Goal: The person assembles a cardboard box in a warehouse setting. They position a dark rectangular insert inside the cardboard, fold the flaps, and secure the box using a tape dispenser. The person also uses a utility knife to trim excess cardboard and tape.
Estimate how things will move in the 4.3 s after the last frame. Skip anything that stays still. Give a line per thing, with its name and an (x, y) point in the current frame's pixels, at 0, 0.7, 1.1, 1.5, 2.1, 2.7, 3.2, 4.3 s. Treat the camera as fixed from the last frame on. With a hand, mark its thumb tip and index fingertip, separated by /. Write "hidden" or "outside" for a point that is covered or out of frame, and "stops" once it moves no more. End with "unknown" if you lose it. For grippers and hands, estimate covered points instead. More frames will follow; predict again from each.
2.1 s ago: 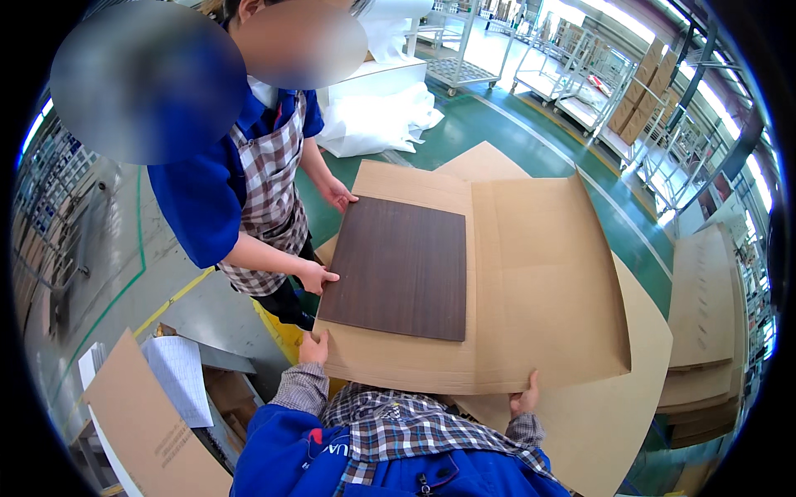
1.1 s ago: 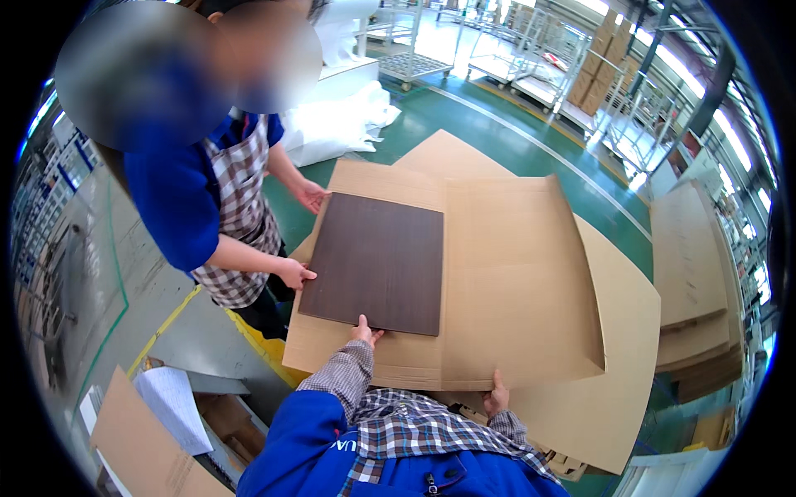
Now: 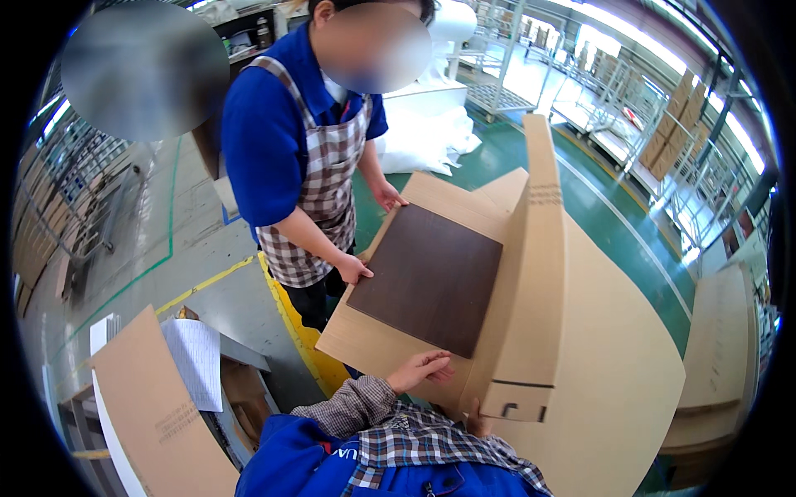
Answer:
printed brown cardboard sheet: (504, 298) (504, 304) (508, 308) (505, 308) (595, 359) (641, 355) (551, 370) (472, 346)
left hand: (441, 358)/(447, 354) (405, 366)/(408, 370) (397, 372)/(401, 376) (379, 366)/(372, 363) (468, 419)/(469, 395) (555, 336)/(576, 343) (453, 368)/(443, 363) (366, 345)/(356, 341)
right hand: (473, 402)/(483, 395) (481, 404)/(485, 399) (480, 406)/(483, 403) (485, 405)/(491, 401) (632, 453)/(643, 439) (614, 425)/(626, 400) (509, 450)/(507, 436) (434, 412)/(433, 400)

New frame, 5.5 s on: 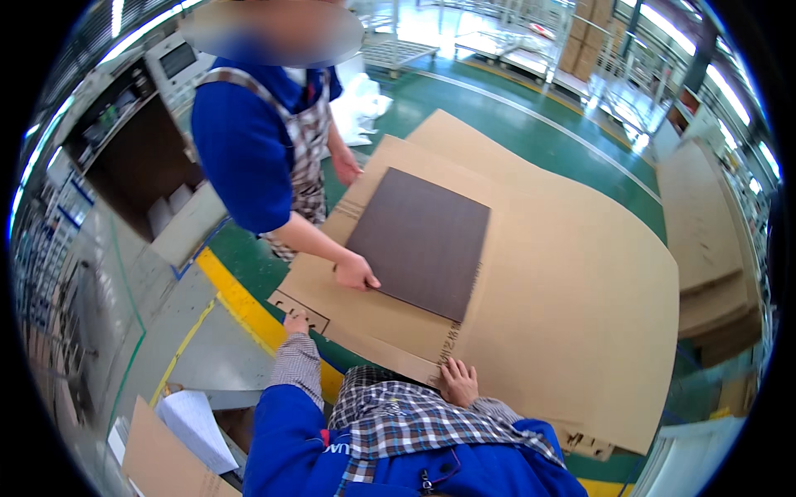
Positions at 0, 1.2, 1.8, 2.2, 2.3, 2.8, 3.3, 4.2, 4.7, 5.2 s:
printed brown cardboard sheet: (404, 313) (389, 230) (403, 229) (399, 227) (404, 228) (406, 226) (405, 227) (399, 235) (406, 228) (404, 218)
dark brown wooden panel: (420, 242) (420, 242) (420, 242) (420, 242) (420, 242) (420, 242) (483, 236) (477, 255) (471, 252) (465, 250)
left hand: (305, 311)/(298, 309) (334, 285)/(335, 291) (360, 293)/(346, 292) (382, 306)/(383, 317) (391, 309)/(391, 320) (409, 321)/(411, 324) (406, 328)/(408, 329) (412, 333)/(416, 335) (411, 327)/(417, 329) (405, 324)/(411, 327)
right hand: (443, 387)/(444, 365) (504, 350)/(520, 350) (518, 333)/(526, 330) (514, 320)/(521, 323) (515, 319)/(522, 324) (516, 311)/(528, 314) (515, 285)/(528, 278) (534, 283)/(546, 279) (519, 310)/(534, 315) (505, 330)/(524, 333)

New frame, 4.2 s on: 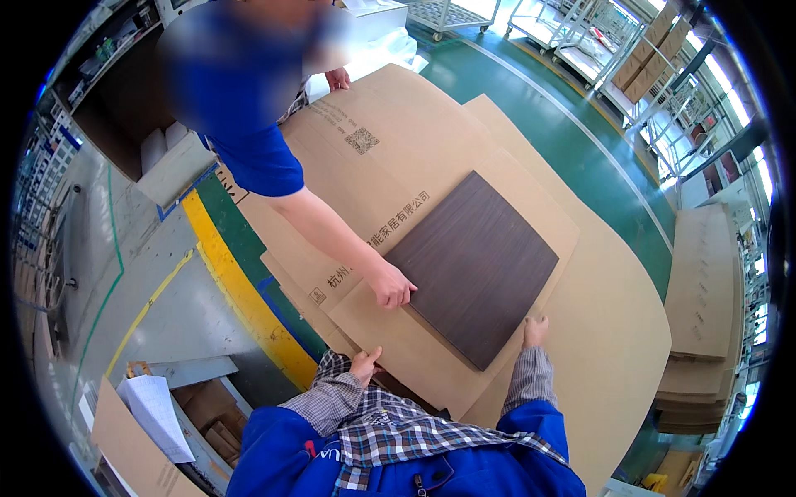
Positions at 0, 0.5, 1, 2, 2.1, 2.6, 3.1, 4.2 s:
printed brown cardboard sheet: (388, 227) (397, 225) (396, 214) (391, 211) (396, 208) (398, 172) (397, 182) (432, 153)
dark brown wooden panel: (473, 267) (466, 265) (460, 260) (453, 263) (456, 262) (442, 248) (401, 271) (379, 271)
left hand: (377, 347)/(382, 348) (376, 343)/(383, 344) (371, 339)/(377, 341) (358, 330)/(364, 330) (356, 328)/(360, 328) (320, 305)/(323, 304) (267, 325)/(261, 319) (264, 336)/(276, 336)
right hand: (525, 318)/(539, 315) (500, 346)/(514, 353) (479, 367)/(498, 372) (466, 365)/(485, 373) (468, 363)/(473, 370) (442, 336)/(436, 338) (417, 352)/(400, 344) (458, 351)/(441, 344)

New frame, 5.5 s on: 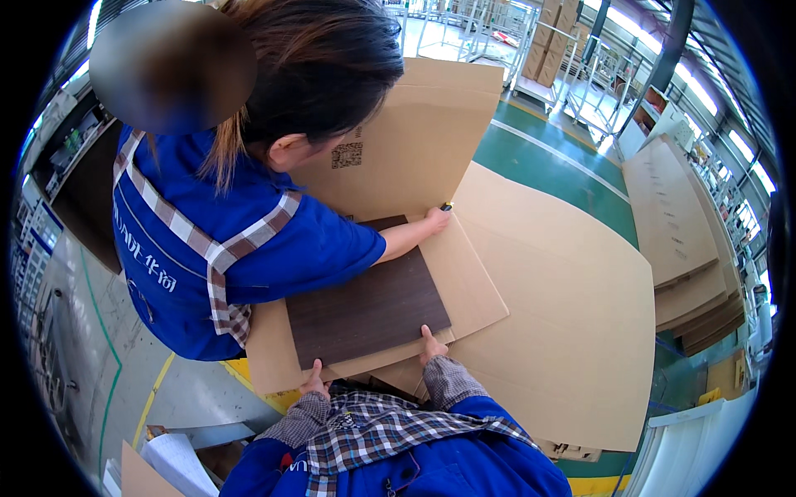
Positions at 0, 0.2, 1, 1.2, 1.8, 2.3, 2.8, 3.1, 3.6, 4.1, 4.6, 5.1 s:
printed brown cardboard sheet: (379, 205) (378, 204) (379, 208) (381, 210) (401, 206) (415, 209) (422, 207) (426, 205) (425, 208) (411, 208) (432, 205) (441, 207)
dark brown wooden panel: (367, 304) (370, 300) (388, 290) (392, 288) (408, 275) (432, 268) (438, 261) (442, 258) (438, 262) (419, 276) (421, 280) (426, 277)
left hand: (318, 361)/(305, 369) (321, 359)/(308, 367) (344, 349)/(334, 358) (348, 350)/(335, 358) (376, 339)/(365, 347) (406, 332)/(395, 341) (417, 323)/(404, 333) (420, 319)/(409, 330) (411, 320)/(397, 328) (384, 333)/(379, 336) (387, 332)/(380, 337) (392, 329)/(384, 335)
right hand: (424, 326)/(426, 343) (423, 326)/(427, 342) (441, 315)/(442, 330) (443, 313)/(446, 330) (463, 306)/(463, 319) (488, 297)/(487, 306) (494, 290)/(492, 297) (497, 287)/(493, 294) (489, 297)/(496, 300) (464, 312)/(465, 326) (467, 313)/(465, 327) (472, 308)/(468, 323)

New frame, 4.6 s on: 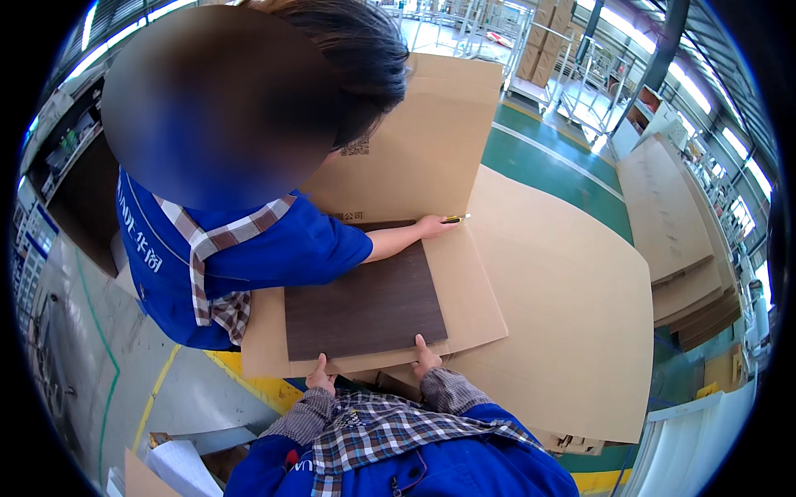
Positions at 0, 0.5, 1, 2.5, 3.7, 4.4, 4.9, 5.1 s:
dark brown wooden panel: (364, 296) (371, 293) (378, 287) (358, 303) (377, 285) (385, 283) (394, 281) (396, 279)
left hand: (322, 355)/(318, 359) (329, 351)/(324, 357) (339, 348)/(333, 352) (318, 356)/(313, 361) (348, 349)/(342, 351) (362, 343)/(357, 348) (373, 340)/(369, 347) (375, 339)/(369, 344)
right hand: (418, 337)/(419, 352) (425, 331)/(423, 347) (431, 329)/(429, 342) (416, 341)/(418, 348) (435, 330)/(437, 338) (445, 326)/(446, 331) (453, 323)/(452, 329) (454, 320)/(452, 325)

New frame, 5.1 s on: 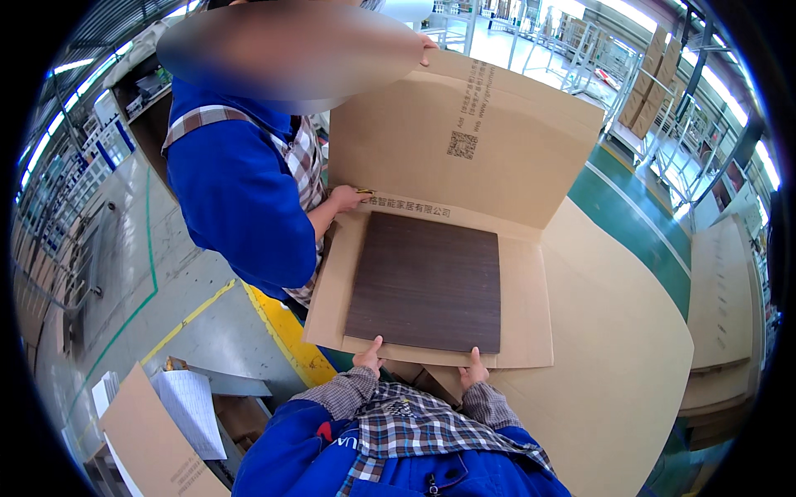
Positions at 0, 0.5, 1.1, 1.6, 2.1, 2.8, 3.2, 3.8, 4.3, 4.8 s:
printed brown cardboard sheet: (438, 214) (440, 215) (430, 277) (436, 287) (420, 282) (434, 290) (444, 321) (420, 329) (417, 331) (439, 358)
dark brown wooden panel: (428, 282) (433, 282) (434, 278) (424, 283) (426, 283) (426, 289) (437, 319) (425, 334) (420, 336) (427, 363)
left hand: (380, 338)/(374, 342) (386, 336)/(380, 342) (390, 333)/(383, 340) (380, 339)/(371, 345) (355, 347)/(357, 350) (359, 298)/(348, 277) (369, 332)/(357, 309) (378, 350)/(368, 328) (379, 356)/(369, 335) (378, 371)/(367, 345)
right hand: (476, 349)/(474, 353) (480, 347)/(477, 351) (483, 344)/(477, 347) (475, 349)/(469, 355) (451, 348)/(451, 358) (475, 362)/(474, 371) (524, 337)/(531, 337) (454, 353)/(462, 343) (456, 358)/(480, 348) (471, 383)/(500, 381)

